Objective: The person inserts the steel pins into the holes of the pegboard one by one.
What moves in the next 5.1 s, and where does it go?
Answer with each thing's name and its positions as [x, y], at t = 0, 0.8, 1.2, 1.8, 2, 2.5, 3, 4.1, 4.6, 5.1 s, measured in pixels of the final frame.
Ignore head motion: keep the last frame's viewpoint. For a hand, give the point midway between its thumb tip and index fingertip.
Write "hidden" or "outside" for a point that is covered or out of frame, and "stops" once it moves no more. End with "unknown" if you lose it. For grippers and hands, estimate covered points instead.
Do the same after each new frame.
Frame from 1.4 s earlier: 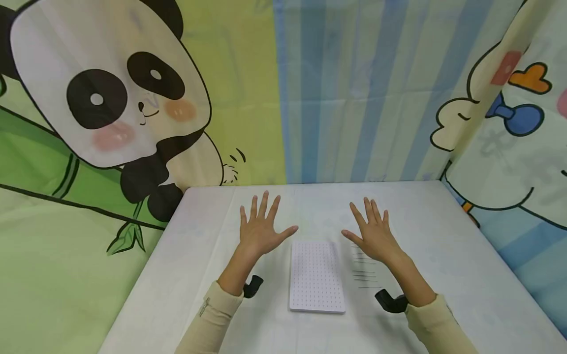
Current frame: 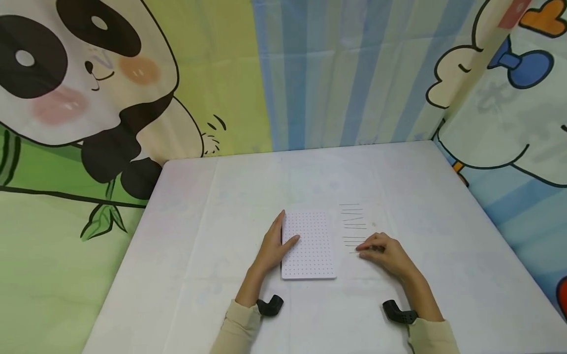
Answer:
thin steel pin: [356, 253] [355, 253] [356, 253] [354, 235] [346, 232] [322, 241] stops
right hand: [358, 253] [358, 254] [358, 251] [355, 237] [345, 234] [323, 238] [319, 244] [320, 245] [342, 237] [357, 240]

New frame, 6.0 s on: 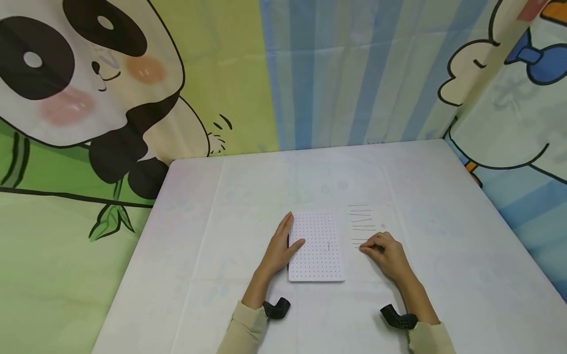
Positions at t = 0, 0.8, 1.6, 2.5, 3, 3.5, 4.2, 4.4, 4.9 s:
thin steel pin: [360, 248] [356, 241] [336, 236] [326, 242] stops
right hand: [361, 250] [357, 243] [337, 232] [326, 241] [326, 245] [326, 246] [343, 236] [358, 235] [361, 243]

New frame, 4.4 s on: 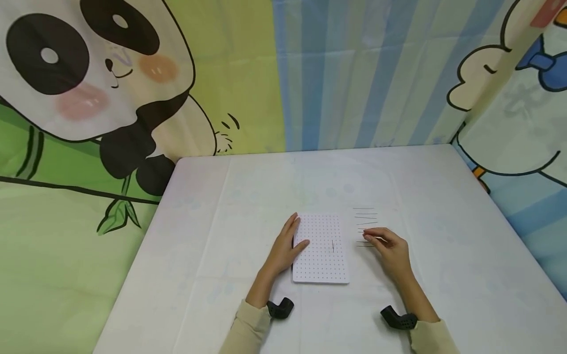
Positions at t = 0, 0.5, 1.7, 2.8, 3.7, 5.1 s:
thin steel pin: [365, 246] [365, 246] [364, 245] [334, 238] stops
right hand: [364, 237] [366, 246] [365, 246] [334, 236] [330, 241] [366, 232]

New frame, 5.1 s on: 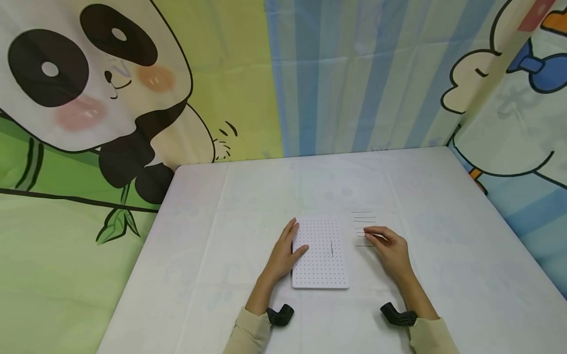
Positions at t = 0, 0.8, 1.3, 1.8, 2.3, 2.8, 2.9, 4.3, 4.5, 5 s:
thin steel pin: [364, 246] [364, 246] [359, 246] [359, 247] [358, 234] [340, 236] [337, 237] [331, 240] stops
right hand: [365, 235] [360, 246] [360, 247] [360, 247] [358, 235] [342, 232] [339, 233] [330, 242] [332, 241] [362, 229]

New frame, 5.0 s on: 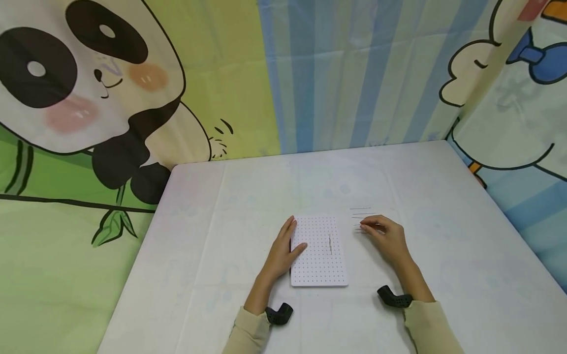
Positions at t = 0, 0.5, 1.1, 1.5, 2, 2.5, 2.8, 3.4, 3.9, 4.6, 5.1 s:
thin steel pin: [364, 233] [364, 233] [362, 231] [362, 231] [361, 232] [359, 227] [353, 223] [331, 232] stops
right hand: [360, 226] [364, 232] [362, 234] [362, 234] [362, 233] [361, 227] [353, 222] [332, 230] [328, 234] stops

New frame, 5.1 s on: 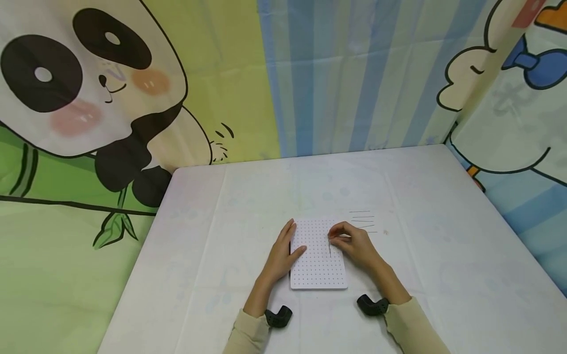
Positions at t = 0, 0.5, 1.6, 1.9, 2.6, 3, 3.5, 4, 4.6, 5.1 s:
thin steel pin: [370, 232] [370, 232] [370, 232] [357, 230] [359, 230] [358, 219] [347, 216] [328, 221] [327, 225] [329, 230]
right hand: [329, 238] [353, 224] [362, 233] [361, 233] [362, 232] [362, 224] [346, 221] [329, 229] stops

